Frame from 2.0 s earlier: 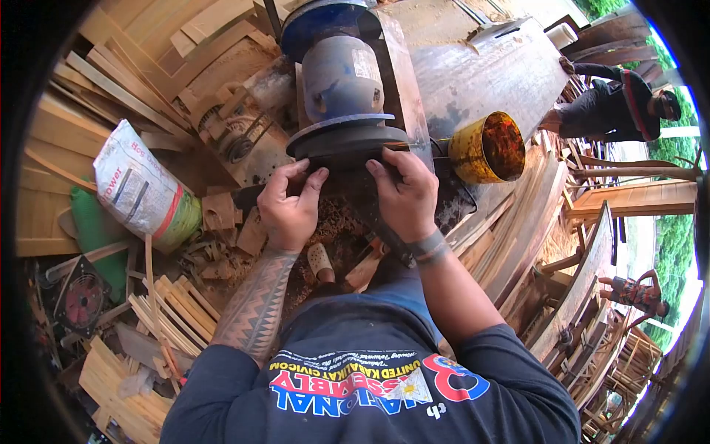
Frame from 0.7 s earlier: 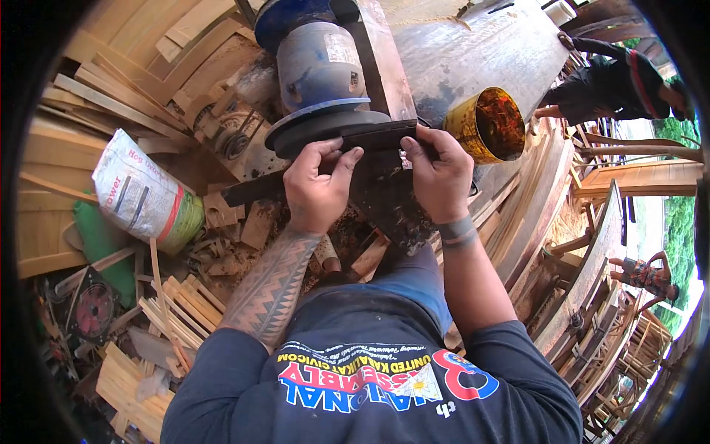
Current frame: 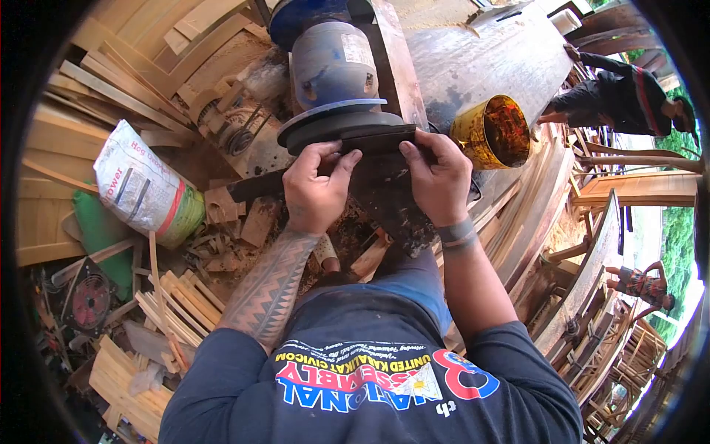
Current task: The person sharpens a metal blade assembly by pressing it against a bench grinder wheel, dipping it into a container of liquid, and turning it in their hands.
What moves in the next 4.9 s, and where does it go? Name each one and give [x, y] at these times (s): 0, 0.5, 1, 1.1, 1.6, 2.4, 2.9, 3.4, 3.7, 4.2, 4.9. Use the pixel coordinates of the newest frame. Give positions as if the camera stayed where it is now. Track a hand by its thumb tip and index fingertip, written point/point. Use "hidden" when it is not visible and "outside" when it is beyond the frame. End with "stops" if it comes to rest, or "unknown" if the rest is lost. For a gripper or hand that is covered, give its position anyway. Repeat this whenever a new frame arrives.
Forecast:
dark metal blade assembly: [377, 140] [347, 146] [349, 145] [355, 144] [377, 138] [383, 137] [353, 143] [330, 147] [320, 149] [312, 149] [362, 140]
left hand: [355, 155]/[337, 145] [322, 158]/[304, 150] [324, 158]/[307, 149] [329, 156]/[312, 148] [353, 153]/[336, 143] [359, 151]/[341, 140] [327, 156]/[311, 146] [304, 161]/[287, 152] [295, 164]/[280, 156] [287, 165]/[271, 158] [337, 154]/[319, 143]
right hand: [406, 145]/[417, 135] [375, 149]/[387, 139] [378, 148]/[390, 138] [383, 147]/[395, 137] [404, 145]/[414, 136] [409, 144]/[420, 136] [380, 148]/[392, 138] [357, 153]/[371, 144] [349, 155]/[362, 145] [342, 156]/[354, 146] [390, 146]/[402, 137]

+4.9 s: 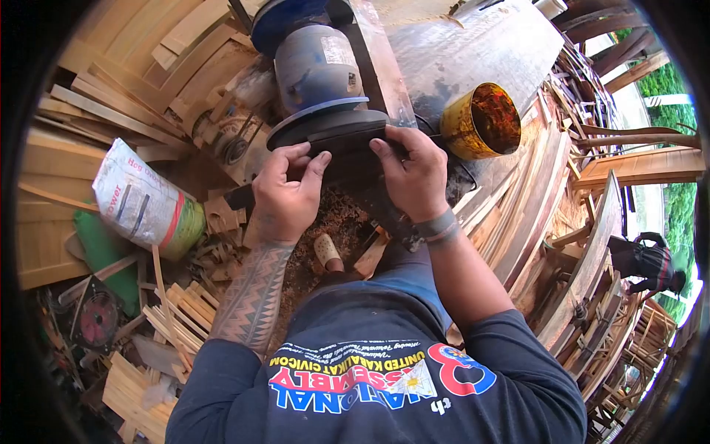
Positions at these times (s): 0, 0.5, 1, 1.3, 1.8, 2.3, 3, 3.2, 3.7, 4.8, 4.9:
dark metal blade assembly: [347, 139] [376, 133] [392, 130] [416, 186] [436, 243] [452, 246] [437, 245] [432, 240] [523, 128] [482, 117] [490, 119]
left hand: [324, 155]/[306, 146] [352, 149]/[333, 139] [366, 146]/[351, 135] [393, 210]/[381, 198] [421, 218]/[421, 229] [454, 286]/[452, 259] [444, 288]/[421, 253] [440, 284]/[418, 257] [486, 392]/[488, 336] [356, 311]/[349, 284] [354, 306]/[347, 283]
right hand: [376, 143]/[387, 132] [404, 138]/[414, 129] [421, 144]/[428, 131] [430, 192]/[433, 182] [459, 232]/[460, 222] [467, 241]/[467, 222] [464, 244]/[462, 211] [456, 235]/[454, 206] [537, 104]/[535, 98] [488, 106]/[494, 93] [497, 106]/[505, 94]

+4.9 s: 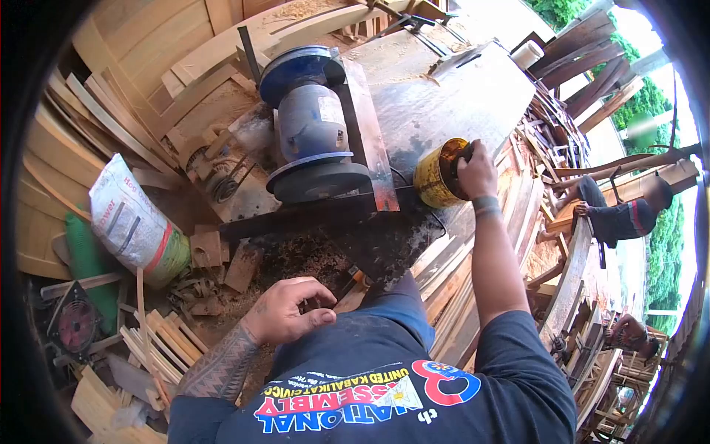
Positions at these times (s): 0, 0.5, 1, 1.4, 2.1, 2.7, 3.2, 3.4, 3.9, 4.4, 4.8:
dark metal blade assembly: [456, 170] [460, 169] [347, 227] [325, 220] [322, 191] [346, 185] [327, 191] [319, 193] [310, 195] [331, 191] [343, 187]
left hand: [336, 320]/[329, 303] [333, 303]/[331, 299] [327, 256]/[313, 237] [305, 233]/[292, 224] [304, 201]/[293, 202] [329, 196]/[314, 197] [310, 199]/[296, 202] [301, 201]/[288, 204] [293, 204]/[281, 206] [315, 199]/[300, 200] [327, 197]/[311, 197]
right hand: [462, 158]/[470, 147] [463, 165]/[483, 158] [356, 234]/[381, 222] [343, 230]/[358, 216] [345, 194]/[356, 186] [368, 189]/[376, 182] [350, 192]/[360, 183] [341, 193]/[353, 184] [332, 197]/[342, 190] [354, 191]/[363, 185] [366, 190]/[374, 183]

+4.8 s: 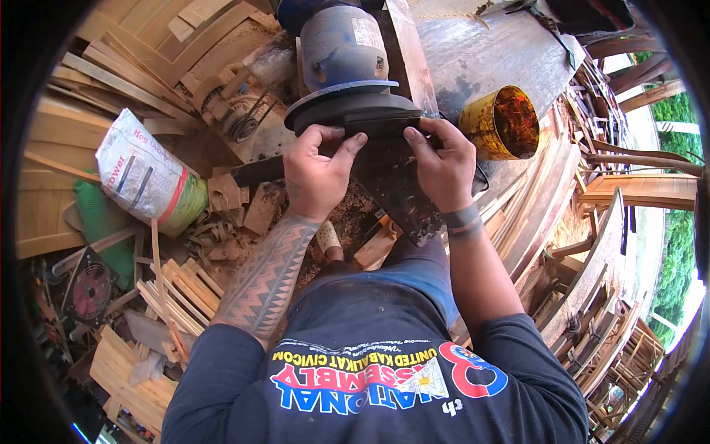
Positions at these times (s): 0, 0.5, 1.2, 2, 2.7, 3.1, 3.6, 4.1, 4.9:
dark metal blade assembly: [382, 125] [344, 132] [374, 127] [344, 133] [331, 135] [322, 136] [312, 137] [301, 139] [334, 133]
left hand: [361, 136]/[341, 136] [320, 142]/[303, 143] [352, 137]/[333, 138] [320, 142]/[305, 145] [307, 144]/[294, 148] [299, 146]/[286, 149] [289, 148]/[277, 149] [278, 151]/[267, 152] [312, 143]/[295, 146]
right hand: [411, 131]/[420, 124] [373, 135]/[387, 129] [403, 131]/[415, 123] [374, 134]/[388, 126] [360, 137]/[374, 128] [352, 138]/[366, 129] [341, 139]/[356, 132] [327, 141]/[344, 133] [364, 135]/[380, 128]

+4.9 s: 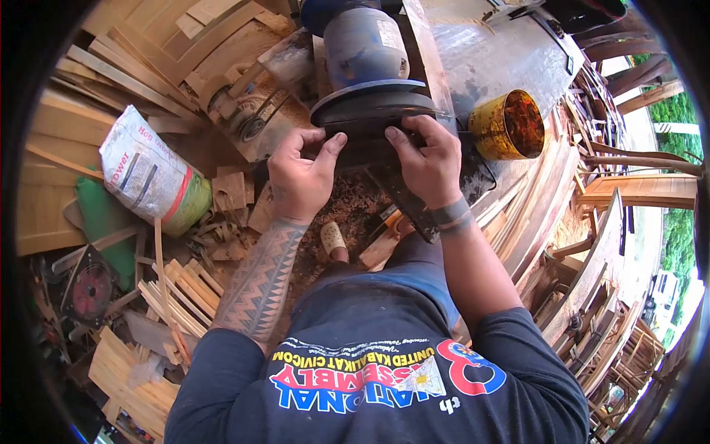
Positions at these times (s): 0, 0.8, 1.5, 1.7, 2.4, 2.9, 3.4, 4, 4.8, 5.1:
dark metal blade assembly: [363, 128] [449, 206] [489, 259] [486, 261] [475, 271] [471, 271] [471, 270] [466, 268] [457, 282] [452, 278]
left hand: [342, 136]/[323, 139] [438, 250]/[444, 247] [473, 305]/[490, 305] [476, 311]/[490, 304] [468, 326]/[480, 315] [474, 328]/[482, 318] [484, 322]/[487, 312] [488, 327]/[493, 314] [473, 336]/[482, 281] [477, 335]/[479, 257]
right hand: [391, 131]/[405, 125] [465, 192]/[461, 168] [502, 241]/[489, 203] [496, 241]/[480, 203] [494, 248]/[475, 211] [489, 248]/[467, 213] [482, 244]/[463, 211] [479, 245]/[457, 212] [471, 243]/[460, 221] [466, 237]/[454, 220]

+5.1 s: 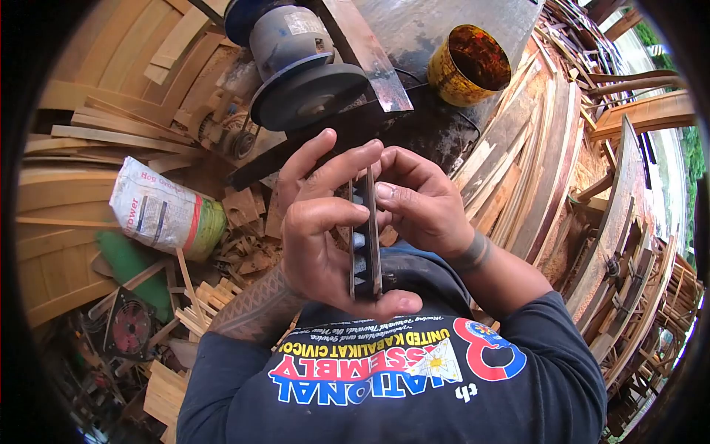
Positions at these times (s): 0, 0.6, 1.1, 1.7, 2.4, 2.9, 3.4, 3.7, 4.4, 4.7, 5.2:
dark metal blade assembly: [365, 233] [375, 235] [383, 232] [385, 234] [440, 150] hidden hidden hidden hidden hidden hidden
left hand: [423, 298]/[361, 201] [423, 286]/[374, 170] [422, 287]/[398, 201] [422, 284]/[406, 206] [404, 279]/[376, 195] [328, 254]/[322, 232] [301, 254]/[292, 244] [276, 264]/[270, 260] [273, 237]/[269, 234] [264, 267]/[259, 266] [255, 285]/[254, 285]
right hand: [380, 186]/[369, 172] [382, 181]/[366, 162] [393, 180]/[379, 162] [392, 184]/[377, 165] [455, 95]/[440, 92] [462, 62]/[464, 61] [472, 57]/[475, 50] [576, 152]/[566, 145] [451, 260]/[453, 250] [474, 116]/[468, 113] [363, 26]/[367, 22]

